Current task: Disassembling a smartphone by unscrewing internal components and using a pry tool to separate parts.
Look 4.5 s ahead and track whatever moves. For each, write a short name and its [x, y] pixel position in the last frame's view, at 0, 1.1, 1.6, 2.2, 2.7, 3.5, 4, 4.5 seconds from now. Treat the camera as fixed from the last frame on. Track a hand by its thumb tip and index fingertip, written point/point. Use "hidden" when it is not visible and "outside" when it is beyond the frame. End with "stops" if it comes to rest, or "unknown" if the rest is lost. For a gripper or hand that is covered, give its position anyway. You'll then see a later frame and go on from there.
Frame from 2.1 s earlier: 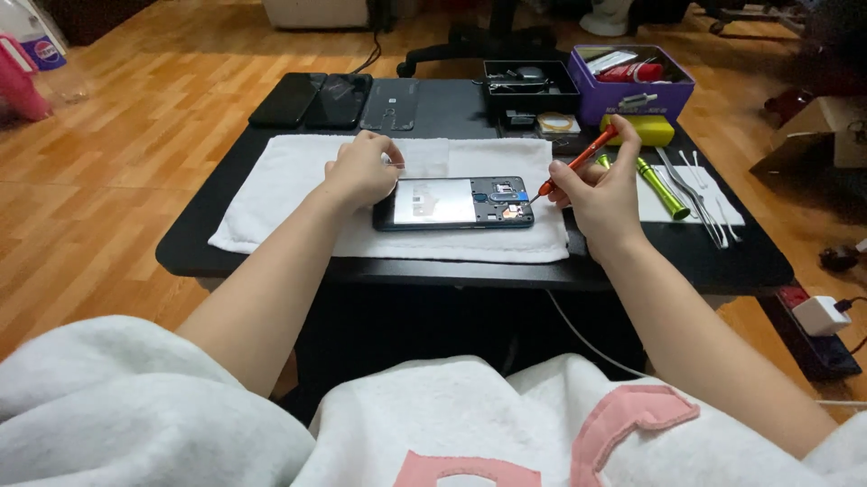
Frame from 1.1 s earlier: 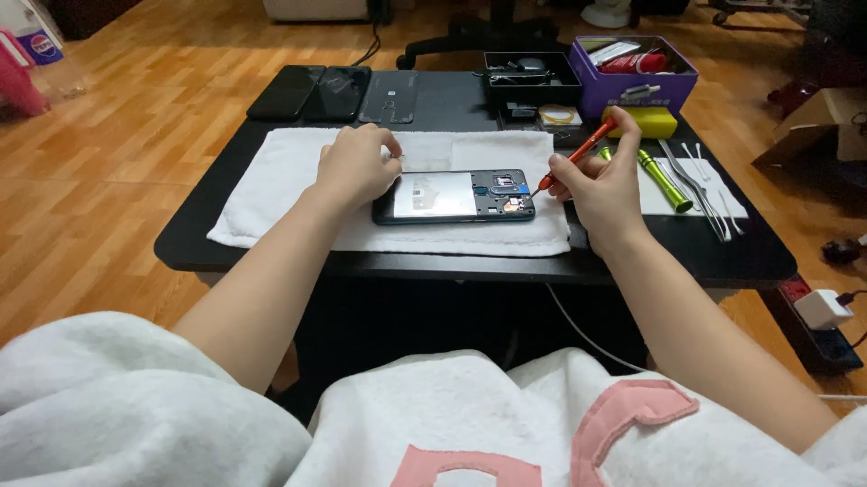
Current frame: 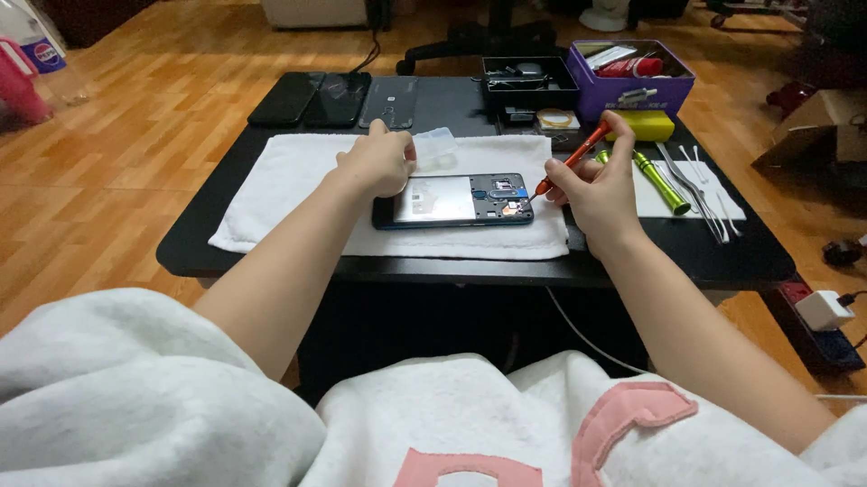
red precision screwdriver: [573, 160] [572, 158] [572, 159] [572, 158] [571, 159] [571, 158] [578, 153] [592, 147]
left hand: [406, 166]/[410, 158] [402, 169]/[402, 155] [396, 171]/[402, 153] [395, 174]/[402, 146] [402, 166]/[404, 152] [404, 162]/[405, 160] [419, 158]/[422, 149] [504, 189]/[503, 190]
right hand: [549, 163]/[607, 115] [549, 163]/[606, 114] [549, 163]/[605, 115] [547, 164]/[605, 114] [547, 164]/[604, 115] [547, 164]/[603, 116] [554, 156]/[589, 121] [564, 137]/[559, 153]

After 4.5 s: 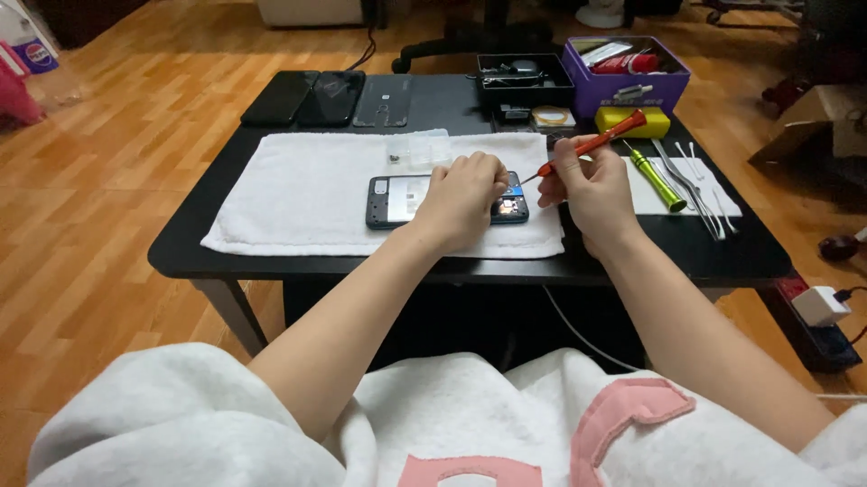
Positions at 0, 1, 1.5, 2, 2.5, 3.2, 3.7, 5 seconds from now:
red precision screwdriver: [588, 146] [573, 150] [546, 120] [541, 131] [545, 134] [548, 141] [549, 143] [543, 146]
left hand: [500, 188]/[499, 190] [500, 191]/[496, 194] [512, 194]/[508, 193] [517, 197]/[513, 200] [508, 199]/[517, 209] [514, 201]/[519, 210] [512, 201]/[519, 208] [503, 199]/[518, 172]
right hand: [560, 136]/[555, 152] [533, 154]/[540, 158] [518, 151]/[525, 141] [523, 164]/[527, 153] [528, 161]/[533, 152] [526, 174]/[535, 165] [524, 179]/[529, 167] [539, 171]/[552, 88]

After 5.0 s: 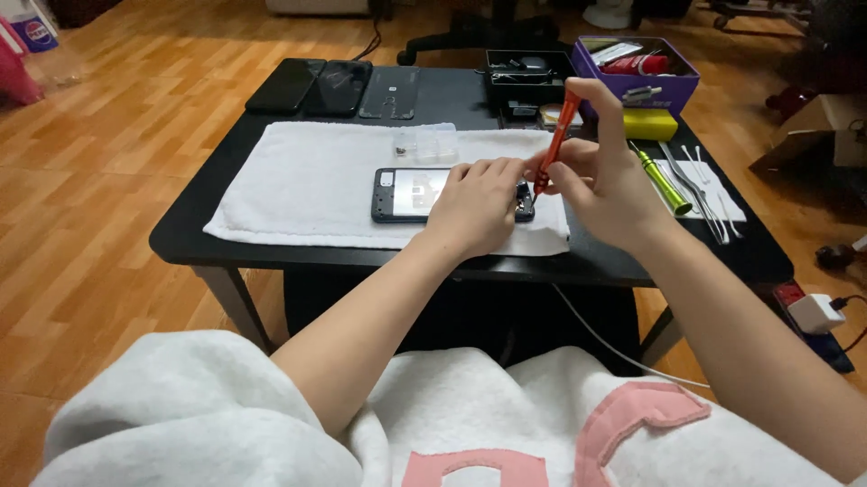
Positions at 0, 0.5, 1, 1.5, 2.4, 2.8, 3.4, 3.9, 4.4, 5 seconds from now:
left hand: [511, 196]/[527, 169] [511, 195]/[527, 175] [513, 193]/[522, 181] [515, 190]/[525, 173] [515, 193]/[519, 178] stops
right hand: [550, 168]/[568, 84] [522, 171]/[565, 86] [523, 173]/[556, 86] [518, 166]/[565, 88] [544, 171]/[561, 82] [512, 169]/[562, 87] [512, 176]/[551, 83] [526, 175]/[551, 85] [530, 172]/[560, 89] [517, 172]/[560, 87]

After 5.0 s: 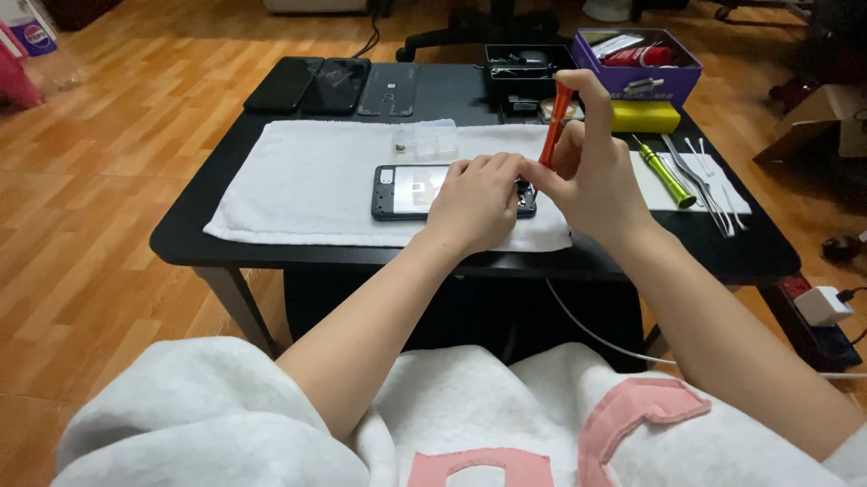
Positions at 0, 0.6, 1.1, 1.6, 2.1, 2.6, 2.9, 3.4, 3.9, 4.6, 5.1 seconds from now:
red precision screwdriver: [553, 134] [550, 135] [548, 141] [552, 138] [581, 149] [576, 153] stops
left hand: [512, 188]/[523, 178] [512, 187]/[522, 179] [511, 190]/[521, 177] [510, 185]/[521, 179] [390, 151]/[406, 148] [391, 157]/[403, 150] [391, 159]/[405, 152] [396, 162]/[407, 154] [403, 154]/[410, 154] stops
right hand: [516, 167]/[559, 80] [528, 171]/[558, 76] [544, 171]/[553, 84] [522, 165]/[560, 79] [560, 151]/[622, 106] [555, 155]/[616, 106] [551, 159]/[613, 104] [549, 158]/[609, 102] stops

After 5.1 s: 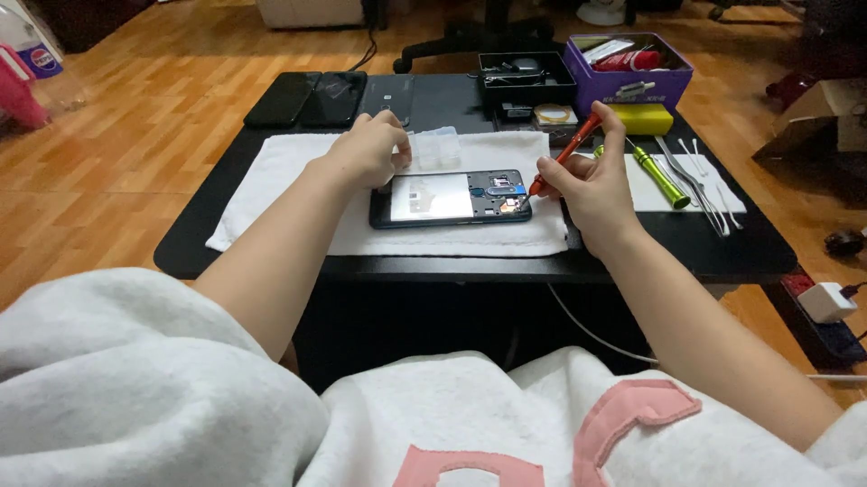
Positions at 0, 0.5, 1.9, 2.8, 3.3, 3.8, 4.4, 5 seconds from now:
red precision screwdriver: [564, 154] [563, 155] [563, 154] [563, 156] [563, 155] [566, 153] [585, 147] [570, 150]
left hand: [402, 164]/[405, 163] [397, 167]/[405, 166] [399, 163]/[403, 161] [394, 167]/[399, 165] [396, 163]/[399, 161] [393, 160]/[396, 156] [486, 180]/[486, 163] [488, 182]/[487, 167]
right hand: [540, 162]/[596, 105] [540, 163]/[594, 105] [540, 161]/[595, 105] [540, 162]/[595, 108] [541, 161]/[598, 105] [543, 158]/[609, 110] [555, 144]/[566, 142] [544, 150]/[552, 146]

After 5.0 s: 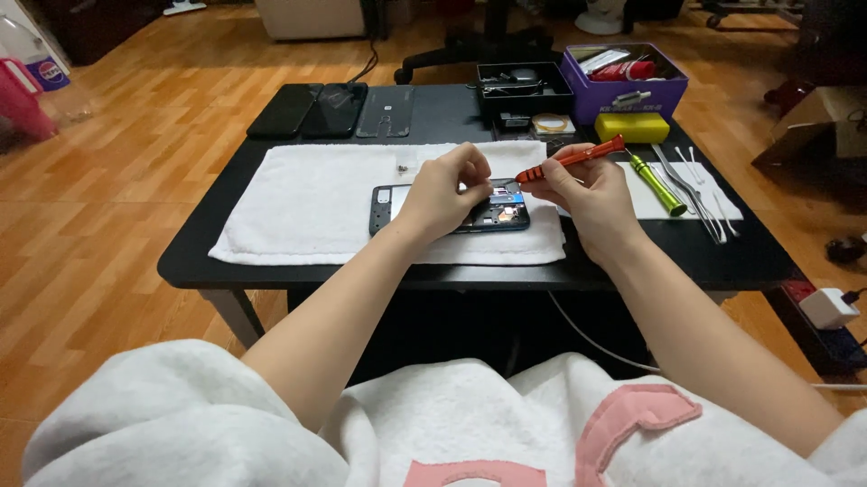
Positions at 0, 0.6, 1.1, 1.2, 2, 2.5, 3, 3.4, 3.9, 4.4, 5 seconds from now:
red precision screwdriver: [568, 160] [561, 167] [558, 164] [559, 162] [516, 114] [526, 116] [527, 116] [522, 117] [579, 93] [566, 135] [571, 137]
left hand: [488, 191]/[486, 176] [487, 192]/[487, 176] [487, 194]/[491, 180] [489, 193]/[491, 181] [471, 178]/[494, 157] [474, 182]/[499, 159] [474, 178]/[493, 158] [477, 171]/[480, 154] [408, 161]/[412, 151] stops
right hand: [542, 160]/[550, 155] [535, 167]/[542, 158] [532, 168]/[540, 162] [532, 166]/[540, 162] [500, 131]/[517, 88] [510, 133]/[530, 94] [510, 129]/[534, 94] [504, 124]/[533, 98] [572, 105]/[553, 103] [551, 142]/[547, 133] [556, 151]/[555, 135]

